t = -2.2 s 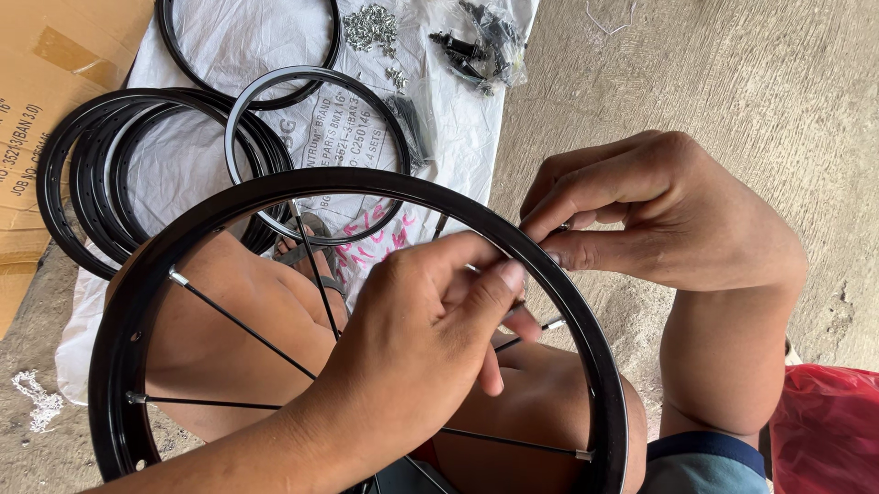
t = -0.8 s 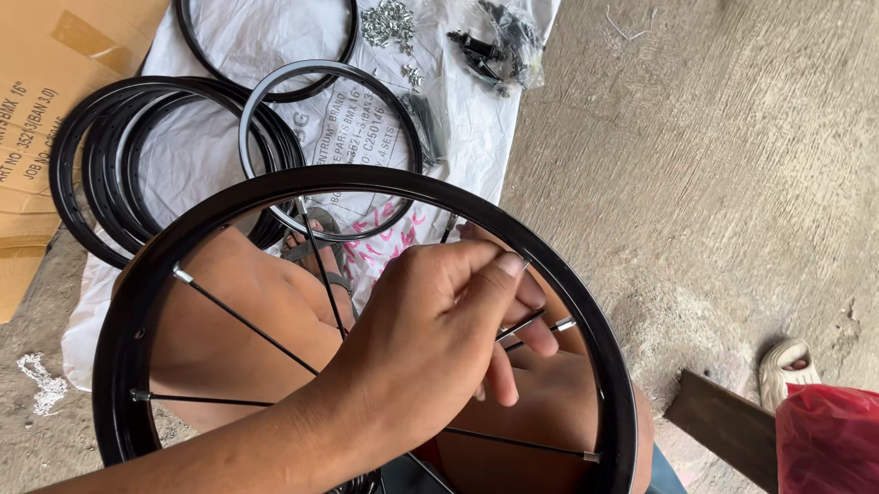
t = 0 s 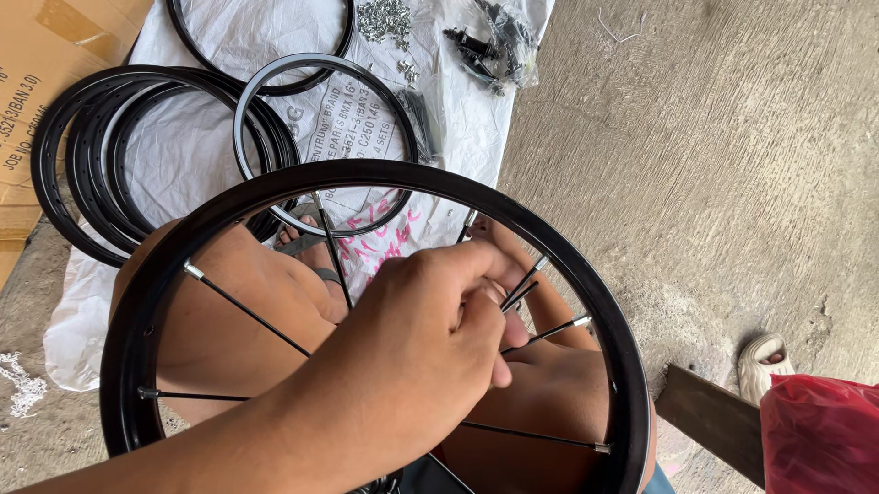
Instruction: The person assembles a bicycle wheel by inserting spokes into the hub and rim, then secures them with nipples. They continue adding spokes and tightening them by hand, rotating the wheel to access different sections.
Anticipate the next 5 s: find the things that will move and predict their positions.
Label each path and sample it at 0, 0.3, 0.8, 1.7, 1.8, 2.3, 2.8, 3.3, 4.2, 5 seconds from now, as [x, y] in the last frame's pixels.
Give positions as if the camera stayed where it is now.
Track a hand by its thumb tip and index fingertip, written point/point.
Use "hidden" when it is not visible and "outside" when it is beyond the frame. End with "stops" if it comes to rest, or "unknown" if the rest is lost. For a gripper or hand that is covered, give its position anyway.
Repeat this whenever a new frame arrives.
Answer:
silver spoke nipple: hidden hidden hidden hidden hidden [436, 185] [419, 177] [396, 174] hidden hidden
left hand: [502, 291]/[525, 294] [463, 316]/[480, 287] [433, 283]/[430, 257] [432, 265]/[423, 272] [432, 263]/[426, 272] [432, 258]/[424, 270] [419, 229]/[417, 215] [401, 189]/[415, 203] [407, 179]/[436, 200] [398, 183]/[424, 205]
right hand: [479, 245]/[470, 245] [489, 217]/[484, 217] [464, 118]/[461, 110] [449, 165]/[469, 165] [450, 165]/[468, 165] [440, 173]/[456, 172] [432, 159]/[438, 171] [412, 159]/[411, 166] [427, 148]/[405, 163] [422, 147]/[397, 162]

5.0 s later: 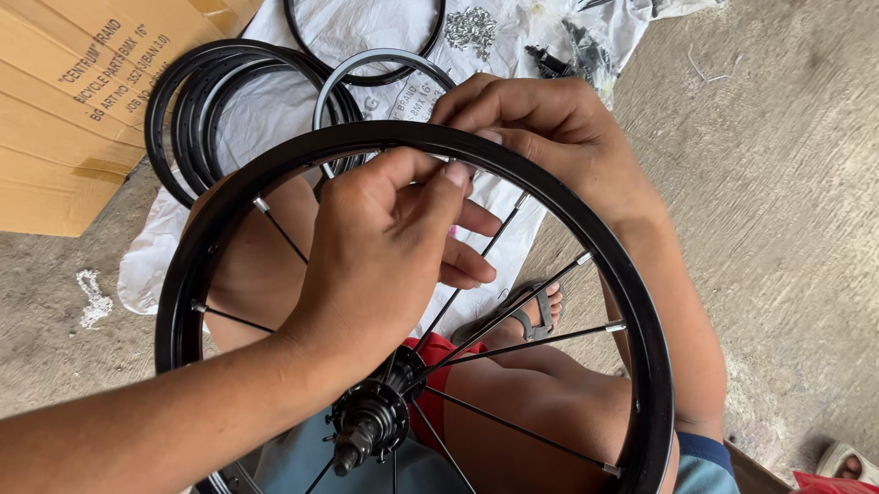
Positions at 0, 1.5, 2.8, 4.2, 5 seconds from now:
black spoked bicycle wheel: [398, 370] [417, 366] [465, 348] [472, 363] [472, 360]
silver spoke nipple: hidden [429, 165] [476, 163] stops
left hand: [458, 170]/[477, 197] [418, 152]/[403, 168] [422, 228]/[436, 191] [439, 392]/[450, 385] [387, 377]/[387, 376]
right hand: [487, 141]/[460, 152] [497, 166]/[494, 164] [543, 162]/[542, 157] [545, 180]/[527, 171] [555, 196]/[534, 169]

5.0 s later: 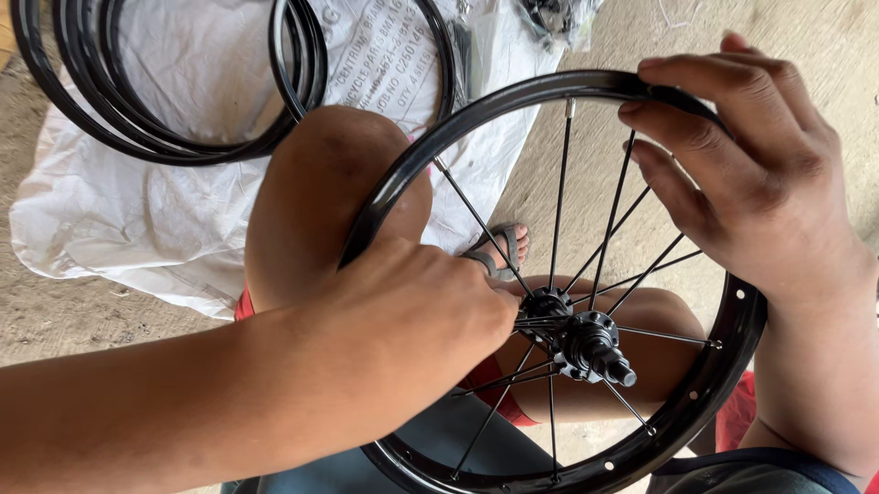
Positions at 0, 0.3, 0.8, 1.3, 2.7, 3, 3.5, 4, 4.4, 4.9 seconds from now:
black spoked bicycle wheel: [552, 309] [555, 313] [571, 311] [563, 310] [601, 287] [623, 267] [633, 266] [632, 273] [617, 304] [621, 297]
left hand: [449, 330]/[446, 329] [492, 268]/[468, 256] [515, 256]/[524, 197] [417, 311]/[438, 279] [486, 159]/[489, 161] [470, 171]/[465, 171] [480, 164]/[478, 163] [525, 120]/[551, 110] [523, 158]/[545, 134] [501, 156]/[531, 132]
right hand: [633, 141]/[635, 112] [648, 173]/[650, 140] [548, 282]/[553, 259] [546, 260]/[536, 217] [588, 280]/[602, 236] [594, 264]/[608, 224] [598, 261]/[609, 217] [593, 279]/[604, 226] [568, 329]/[578, 249] [559, 317]/[570, 245]

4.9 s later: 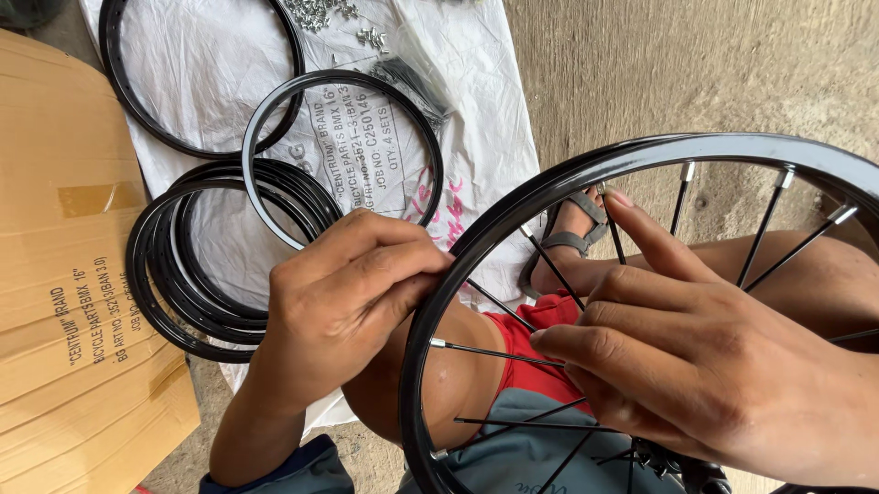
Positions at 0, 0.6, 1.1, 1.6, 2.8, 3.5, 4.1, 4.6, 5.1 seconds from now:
left hand: [436, 276]/[436, 252] [441, 284]/[436, 259] [434, 284]/[397, 254] [432, 273]/[410, 242] [473, 289]/[487, 238] [452, 305]/[450, 282] [432, 307]/[437, 281] [439, 279]/[467, 226] [425, 278]/[444, 246]
right hand: [593, 414]/[551, 340] [583, 398]/[534, 342] [586, 404]/[536, 341] [582, 410]/[534, 335] [587, 410]/[548, 340] [585, 396]/[579, 362] [581, 417]/[534, 337] [585, 409]/[538, 335] [587, 416]/[538, 335]

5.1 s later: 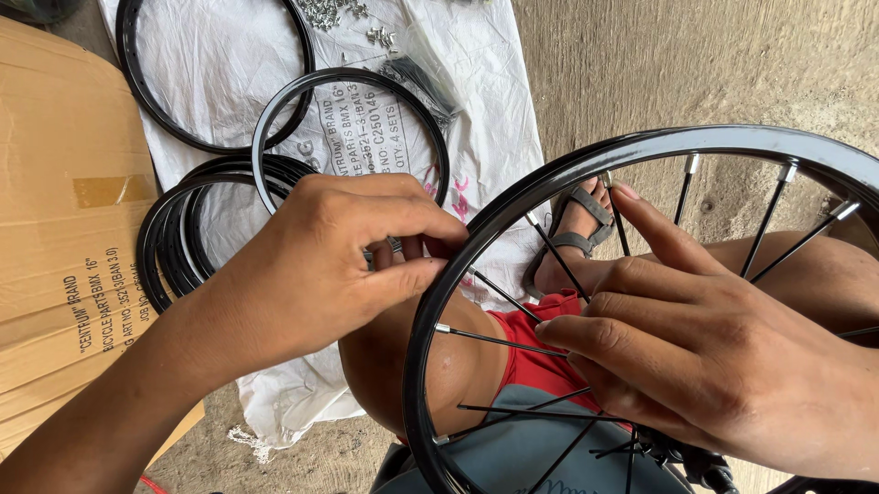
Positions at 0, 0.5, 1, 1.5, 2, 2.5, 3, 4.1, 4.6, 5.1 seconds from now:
silver spoke nipple: hidden [471, 273] [476, 270] [475, 273] [437, 256] [404, 242] hidden hidden hidden hidden
silver spoke nipple: hidden hidden hidden hidden hidden hidden hidden hidden [433, 184] [455, 253]
left hand: [436, 269]/[456, 237] [438, 267]/[461, 239] [447, 279]/[463, 250] [446, 275]/[460, 249] [445, 263]/[448, 242] [398, 251]/[412, 227] [456, 269]/[455, 246] [483, 215]/[481, 214] [439, 188]/[441, 171] [449, 272]/[437, 237]
right hand: [595, 410]/[547, 327] [597, 409]/[550, 330] [597, 407]/[552, 330] [601, 410]/[554, 330] [600, 411]/[555, 331] [603, 414]/[551, 329] [598, 415]/[549, 329] [585, 368]/[561, 331] [590, 383]/[556, 336] [598, 392]/[557, 328]

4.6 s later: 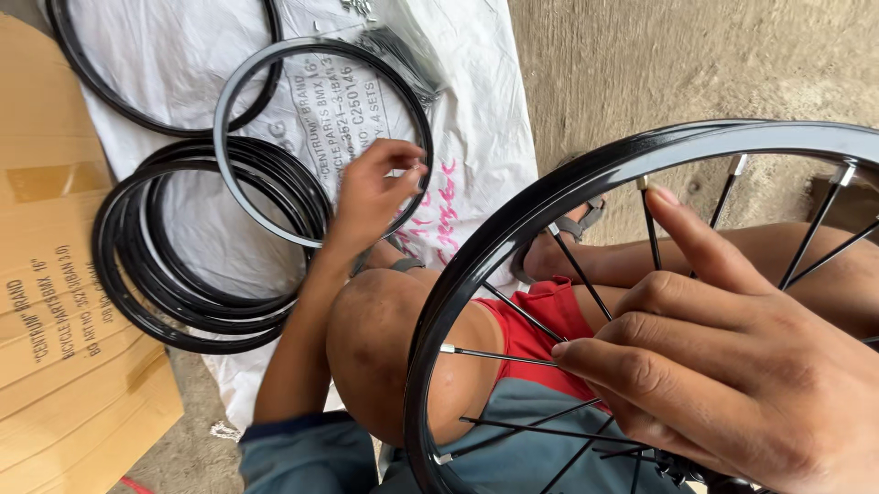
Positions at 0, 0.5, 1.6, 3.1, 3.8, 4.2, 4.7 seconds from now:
silver spoke nipple: [419, 169] [453, 256] hidden hidden hidden hidden [472, 283]
left hand: [425, 173]/[427, 154] [447, 277]/[433, 240] [444, 275]/[442, 252] [442, 299]/[444, 268] [444, 280]/[453, 248] [453, 275]/[458, 246] [456, 284]/[452, 250]
right hand: [601, 395]/[566, 347] [611, 404]/[569, 340] [606, 411]/[564, 342] [614, 412]/[568, 343] [606, 410]/[559, 343] [613, 412]/[564, 345] [605, 418]/[562, 347]

